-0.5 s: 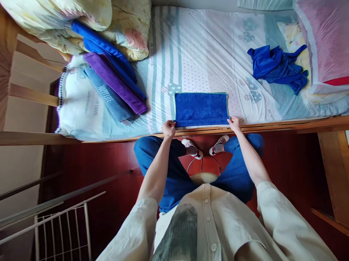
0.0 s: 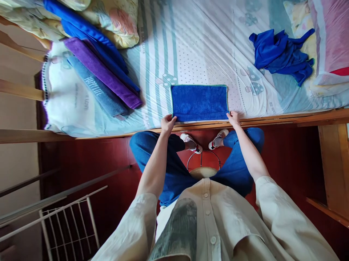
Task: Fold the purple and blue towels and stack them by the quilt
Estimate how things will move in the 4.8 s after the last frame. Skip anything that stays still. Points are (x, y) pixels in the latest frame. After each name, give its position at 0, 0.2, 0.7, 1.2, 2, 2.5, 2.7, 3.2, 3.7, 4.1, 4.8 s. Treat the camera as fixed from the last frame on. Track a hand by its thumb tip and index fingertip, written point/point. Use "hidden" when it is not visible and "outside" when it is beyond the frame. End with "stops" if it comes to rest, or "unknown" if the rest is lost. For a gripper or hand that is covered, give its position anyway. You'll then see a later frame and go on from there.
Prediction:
left hand: (175, 115)/(173, 115) (174, 115)/(173, 116) (172, 118)/(171, 119) (173, 118)/(170, 119) (175, 122)/(179, 118) (175, 127)/(179, 116) (174, 125)/(179, 116) (172, 121)/(175, 116) (173, 116)/(171, 118) stops
right hand: (226, 113)/(229, 115) (225, 112)/(228, 114) (227, 113)/(227, 115) (226, 114)/(226, 116) (226, 117)/(222, 114) (227, 121)/(224, 113) (226, 119)/(223, 114) (228, 117)/(225, 112) (227, 114)/(226, 111) (227, 111)/(227, 114) (227, 114)/(228, 115)

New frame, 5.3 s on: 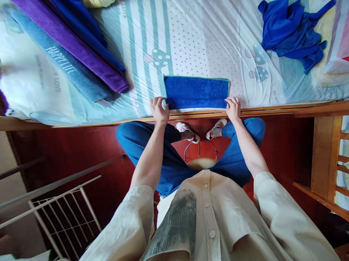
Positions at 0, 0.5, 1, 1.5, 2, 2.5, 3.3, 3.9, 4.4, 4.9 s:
left hand: (167, 104)/(167, 100) (174, 112)/(174, 99) (168, 104)/(170, 99) (165, 97)/(164, 98) (166, 101)/(166, 106) (169, 103)/(167, 98) (171, 103)/(176, 97) (166, 89)/(165, 88) (166, 94)/(163, 92) (172, 93)/(166, 94)
right hand: (228, 105)/(224, 99) (223, 108)/(223, 99) (229, 104)/(224, 98) (229, 97)/(228, 96) (229, 101)/(228, 104) (230, 102)/(230, 99) (227, 102)/(223, 96) (228, 92)/(228, 95) (227, 100)/(228, 99) (223, 99)/(222, 90)

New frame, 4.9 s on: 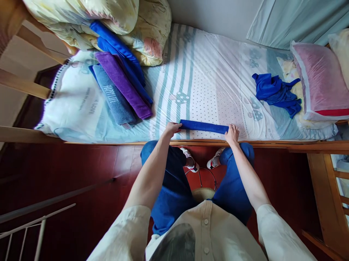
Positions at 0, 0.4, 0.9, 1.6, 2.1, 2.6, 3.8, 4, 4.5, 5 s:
blue towel with green trim: (204, 127) (207, 126) (202, 115) (145, 71) (113, 78) (120, 88) (124, 94) stops
left hand: (185, 123)/(180, 124) (184, 121)/(179, 119) (178, 107)/(176, 103) (162, 113)/(154, 110) (144, 113)/(130, 111) (144, 116)/(135, 113) (188, 146)/(193, 141) (198, 147)/(202, 144) (222, 144)/(224, 144) (221, 141)/(223, 142)
right hand: (227, 132)/(226, 124) (198, 127)/(201, 113) (184, 116)/(188, 110) (81, 63)/(107, 66) (22, 72)/(69, 73) (76, 91)/(91, 81) (218, 131)/(219, 129) (225, 129)/(226, 127) (249, 109)/(251, 107) (259, 101)/(261, 99)

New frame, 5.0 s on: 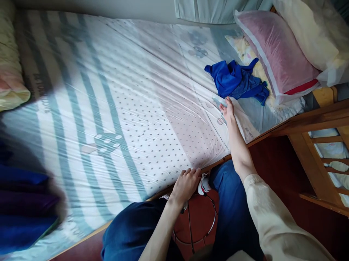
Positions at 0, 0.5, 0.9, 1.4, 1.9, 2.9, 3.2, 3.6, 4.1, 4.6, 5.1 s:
long plain blue towel: (228, 77) (226, 76) (226, 127) outside outside hidden hidden hidden hidden hidden outside
left hand: (197, 175)/(200, 172) (194, 175)/(198, 171) (191, 165)/(195, 158) outside/(221, 255) outside unknown
right hand: (225, 98)/(226, 95) (222, 94)/(224, 90) (235, 134)/(238, 137) outside outside outside outside/(338, 256) outside/(335, 249) outside outside (313, 165)/(302, 159)

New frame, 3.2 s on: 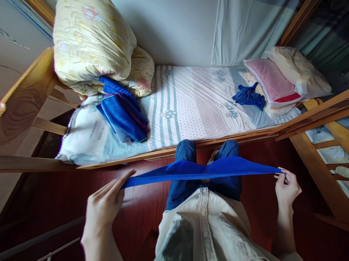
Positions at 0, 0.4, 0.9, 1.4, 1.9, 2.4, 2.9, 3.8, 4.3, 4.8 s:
long plain blue towel: (203, 170) (195, 171) (192, 163) (190, 165) (200, 145) (194, 102) (196, 118) (195, 125) stops
left hand: (118, 185)/(132, 169) (90, 189)/(96, 173) (94, 164)/(84, 160) (93, 176)/(90, 172) (133, 120)/(134, 120) (137, 107)/(136, 105) (158, 137)/(161, 138) (153, 147)/(156, 148) (181, 132)/(181, 127) (180, 134)/(180, 128)
right hand: (281, 171)/(279, 169) (280, 167)/(278, 166) (287, 153)/(286, 152) (287, 155)/(285, 153) (259, 115)/(259, 117) (248, 105)/(245, 103) (236, 126)/(233, 126) (236, 133)/(233, 131) (191, 125)/(189, 118) (209, 117)/(208, 113)

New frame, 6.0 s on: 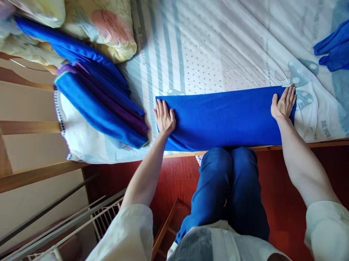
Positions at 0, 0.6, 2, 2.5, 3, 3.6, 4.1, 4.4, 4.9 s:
long plain blue towel: (225, 120) (225, 120) (225, 120) (225, 120) (225, 120) (217, 123) (213, 117) (213, 117) (219, 117)
left hand: (171, 111)/(163, 102) (177, 148)/(170, 138) (181, 157)/(178, 142) (181, 157)/(178, 142) (181, 157)/(178, 144) (225, 118)/(229, 107) (225, 95)/(226, 88) (230, 90)/(229, 87) (223, 67)/(219, 58)
right hand: (276, 95)/(284, 86) (290, 136)/(294, 126) (225, 141)/(227, 140) (223, 142)/(224, 144) unknown

